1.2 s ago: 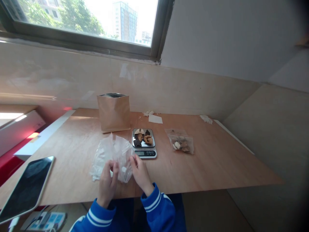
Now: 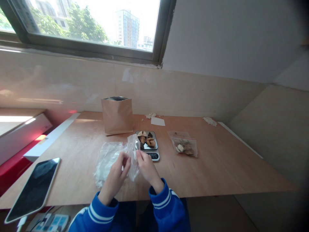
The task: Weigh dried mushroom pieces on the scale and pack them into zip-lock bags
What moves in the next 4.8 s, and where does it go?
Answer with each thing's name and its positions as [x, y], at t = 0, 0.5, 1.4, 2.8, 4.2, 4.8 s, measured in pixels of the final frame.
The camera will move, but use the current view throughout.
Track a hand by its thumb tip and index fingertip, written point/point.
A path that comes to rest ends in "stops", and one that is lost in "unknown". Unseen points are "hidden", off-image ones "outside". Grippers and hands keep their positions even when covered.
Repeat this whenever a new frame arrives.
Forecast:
clear zip-lock bag: [132, 157] [129, 150] [131, 148] [127, 151] [128, 157] [128, 151]
handful of dried mushroom pieces: [146, 140] [147, 139] [146, 136] [128, 152] [130, 149] [128, 147]
left hand: [129, 159]/[128, 162] [122, 143]/[120, 153] [124, 143]/[127, 144] [118, 147]/[121, 153] [122, 148]/[124, 146] [119, 149]/[120, 153]
right hand: [138, 147]/[137, 159] [146, 144]/[147, 134] [149, 132]/[145, 132] [140, 139]/[139, 134] [129, 129]/[127, 133] [149, 141]/[144, 139]

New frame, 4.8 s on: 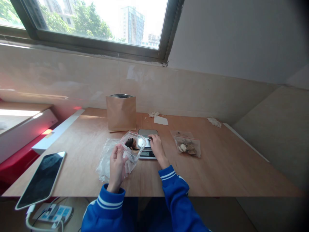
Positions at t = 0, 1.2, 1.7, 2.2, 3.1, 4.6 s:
clear zip-lock bag: [131, 148] [140, 150] [148, 163] [147, 170] [148, 162] [150, 164]
handful of dried mushroom pieces: [132, 144] [139, 150] [149, 166] [147, 174] [150, 166] [152, 168]
left hand: [122, 146]/[124, 150] [129, 156]/[134, 156] [132, 150]/[139, 151] [138, 155]/[134, 161] [134, 153]/[138, 154] [132, 152]/[132, 153]
right hand: [152, 140]/[147, 138] [149, 159]/[146, 163] [164, 159]/[158, 159] [162, 157]/[160, 151] [169, 151]/[159, 152] [173, 156]/[167, 157]

